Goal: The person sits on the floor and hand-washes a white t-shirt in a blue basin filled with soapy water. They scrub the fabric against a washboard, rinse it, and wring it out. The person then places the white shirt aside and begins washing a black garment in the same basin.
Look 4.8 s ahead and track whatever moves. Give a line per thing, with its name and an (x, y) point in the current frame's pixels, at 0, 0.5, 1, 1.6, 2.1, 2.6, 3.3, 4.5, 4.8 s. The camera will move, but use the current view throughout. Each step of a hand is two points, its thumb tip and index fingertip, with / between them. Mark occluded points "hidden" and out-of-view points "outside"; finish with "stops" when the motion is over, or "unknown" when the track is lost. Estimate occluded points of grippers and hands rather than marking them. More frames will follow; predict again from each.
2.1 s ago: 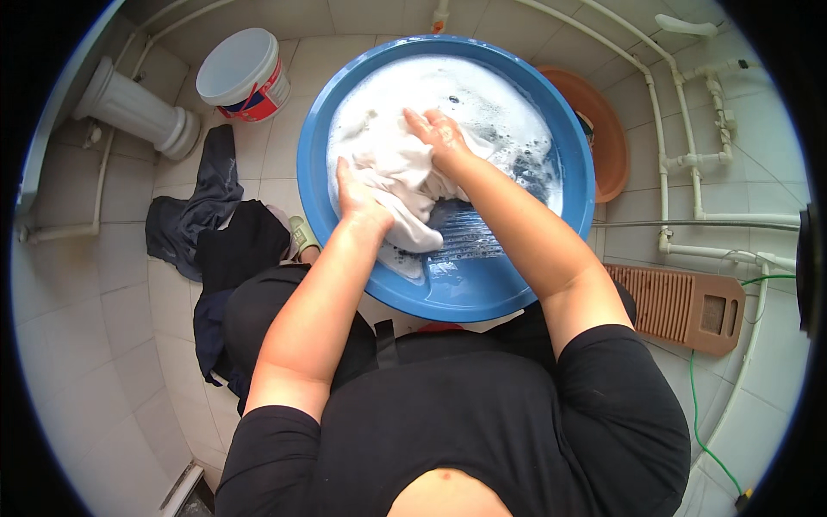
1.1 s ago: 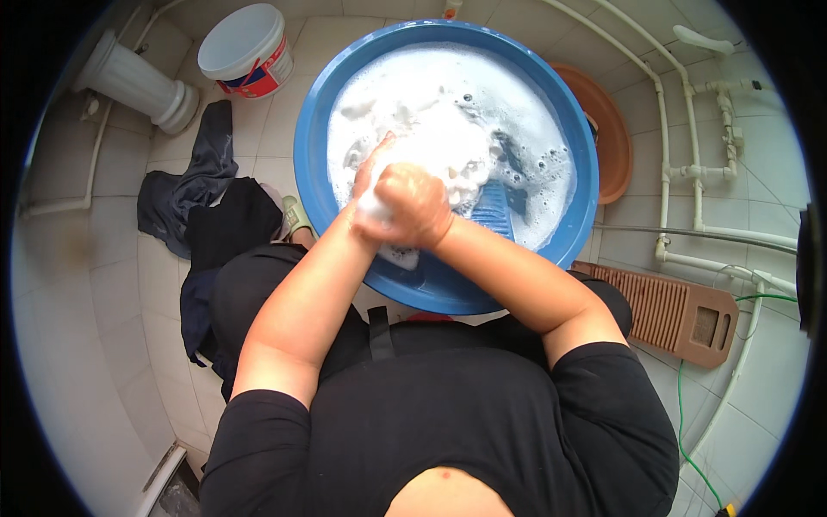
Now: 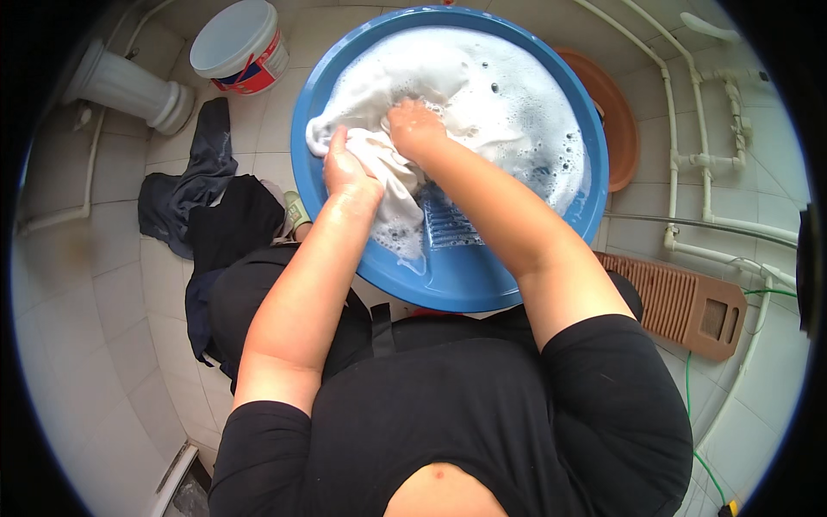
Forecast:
white t-shirt: (390, 158) (405, 144) (420, 149) (418, 162) (393, 151) (423, 153) (449, 163) (458, 202) (451, 183)
left hand: (340, 125)/(359, 120) (355, 121)/(380, 118) (391, 143)/(422, 144) (388, 124)/(420, 133) (350, 126)/(359, 125) (361, 134)/(393, 134) (439, 160)/(430, 147) (460, 223)/(462, 199) (454, 158)/(440, 144)
right hand: (389, 129)/(395, 121) (361, 167)/(371, 142) (384, 174)/(399, 170) (394, 104)/(407, 111) (394, 139)/(403, 131) (358, 192)/(368, 182) (470, 123)/(486, 108) (472, 208)/(477, 205) (477, 150)/(491, 149)

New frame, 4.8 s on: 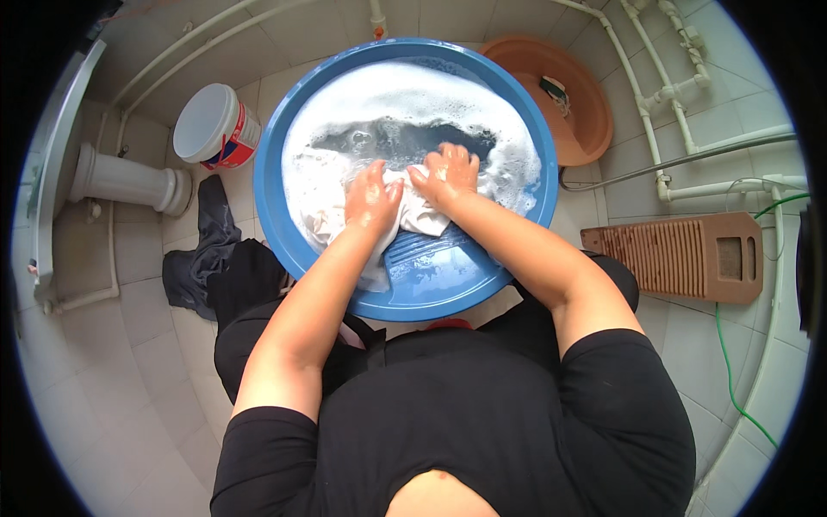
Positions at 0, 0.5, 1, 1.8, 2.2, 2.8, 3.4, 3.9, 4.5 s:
white t-shirt: (403, 204) (397, 204) (396, 202) (413, 198) (413, 191) (370, 209) (352, 227) (389, 207) (353, 212)
left hand: (398, 181)/(385, 173) (389, 175)/(383, 172) (392, 179)/(383, 178) (401, 207)/(379, 193) (333, 163)/(361, 157) (332, 198)/(363, 187) (348, 205)/(370, 199) (343, 194)/(359, 183) (346, 185)/(380, 180)
right hand: (416, 167)/(431, 162) (403, 173)/(418, 169) (405, 171)/(413, 167) (442, 205)/(441, 176) (473, 152)/(471, 152) (395, 190)/(395, 173) (339, 218)/(359, 223) (414, 173)/(428, 148) (347, 236)/(363, 222)

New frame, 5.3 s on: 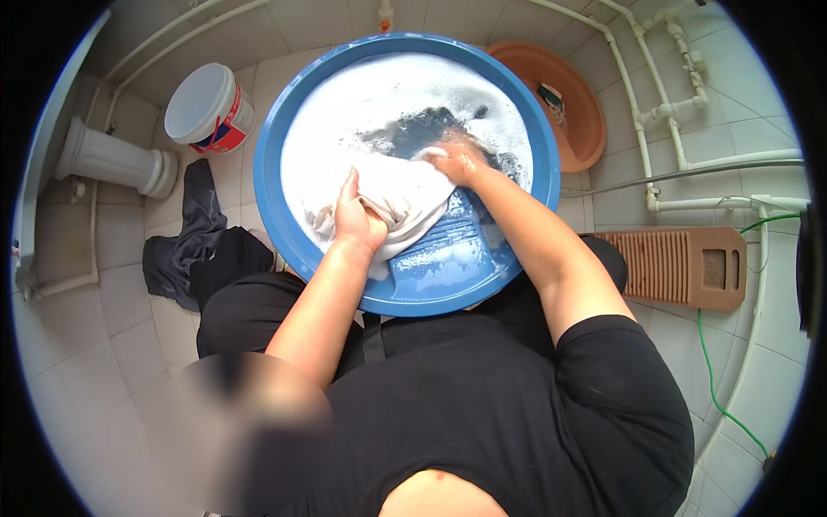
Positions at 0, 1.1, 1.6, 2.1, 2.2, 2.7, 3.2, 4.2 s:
white t-shirt: (394, 198) (394, 199) (376, 194) (364, 195) (371, 198) (398, 196) (372, 200) (393, 201)
left hand: (350, 168)/(376, 159) (366, 176)/(395, 167) (353, 166)/(383, 160) (357, 179)/(388, 174) (358, 178)/(389, 174) (353, 165)/(381, 159) (361, 177)/(392, 174) (359, 162)/(383, 158)
right hand: (422, 153)/(431, 148) (405, 136)/(417, 140) (379, 177)/(385, 163) (358, 209)/(368, 216) (349, 231)/(360, 233) (432, 156)/(446, 148) (359, 225)/(364, 213) (402, 157)/(411, 151)

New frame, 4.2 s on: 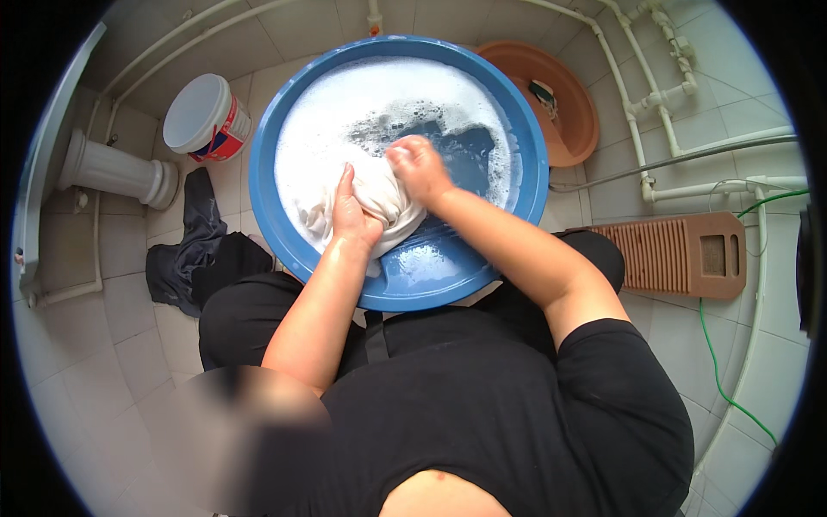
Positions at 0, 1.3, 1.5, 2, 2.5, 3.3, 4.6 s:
white t-shirt: (380, 200) (370, 224) (370, 224) (370, 224) (370, 224) (395, 196) (391, 191)
left hand: (344, 165)/(369, 160) (385, 180)/(390, 173) (389, 184)/(390, 177) (387, 186)/(390, 182) (366, 183)/(381, 180) (397, 179)/(370, 165) (345, 150)/(366, 142)
right hand: (387, 158)/(396, 151) (411, 194)/(387, 179) (414, 198)/(390, 184) (414, 208)/(392, 192) (410, 208)/(385, 184) (418, 152)/(443, 143) (400, 155)/(405, 136)

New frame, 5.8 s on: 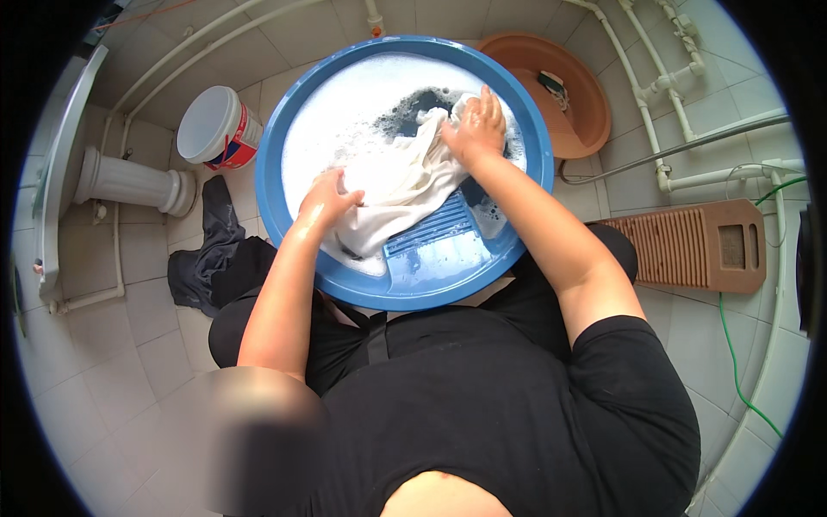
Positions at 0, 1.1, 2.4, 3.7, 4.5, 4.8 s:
white t-shirt: (398, 184) (384, 172) (394, 169) (376, 163) (365, 169) (359, 186)
left hand: (356, 186)/(340, 169) (338, 189)/(322, 174) (352, 172)/(372, 168) (326, 184)/(328, 163) (333, 186)/(340, 168) (309, 185)/(330, 174)
right hand: (441, 123)/(468, 100) (392, 206)/(385, 176) (355, 190)/(372, 189) (405, 152)/(404, 129) (362, 106)/(385, 101) (355, 185)/(360, 150)

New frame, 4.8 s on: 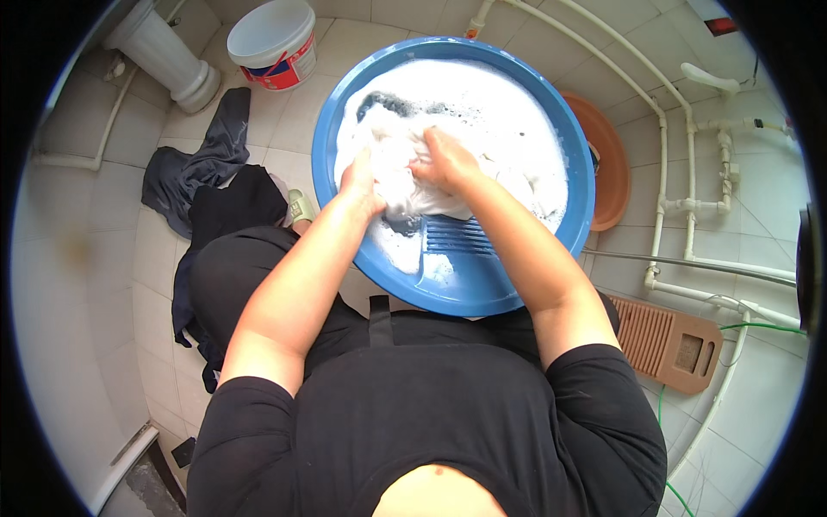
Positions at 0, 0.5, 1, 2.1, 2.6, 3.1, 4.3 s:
white t-shirt: (413, 168) (428, 164) (454, 169) (432, 171) (446, 181) (415, 179) (452, 177)
left hand: (367, 142)/(389, 142) (377, 134)/(386, 119) (409, 141)/(432, 147) (381, 127)/(401, 131) (396, 158)/(420, 155) (346, 131)/(357, 128) (439, 151)/(441, 138)
right hand: (412, 165)/(429, 135) (433, 137)/(445, 130) (403, 164)/(415, 157) (409, 159)/(416, 143) (385, 184)/(394, 175) (403, 152)/(412, 143) (477, 134)/(491, 130)

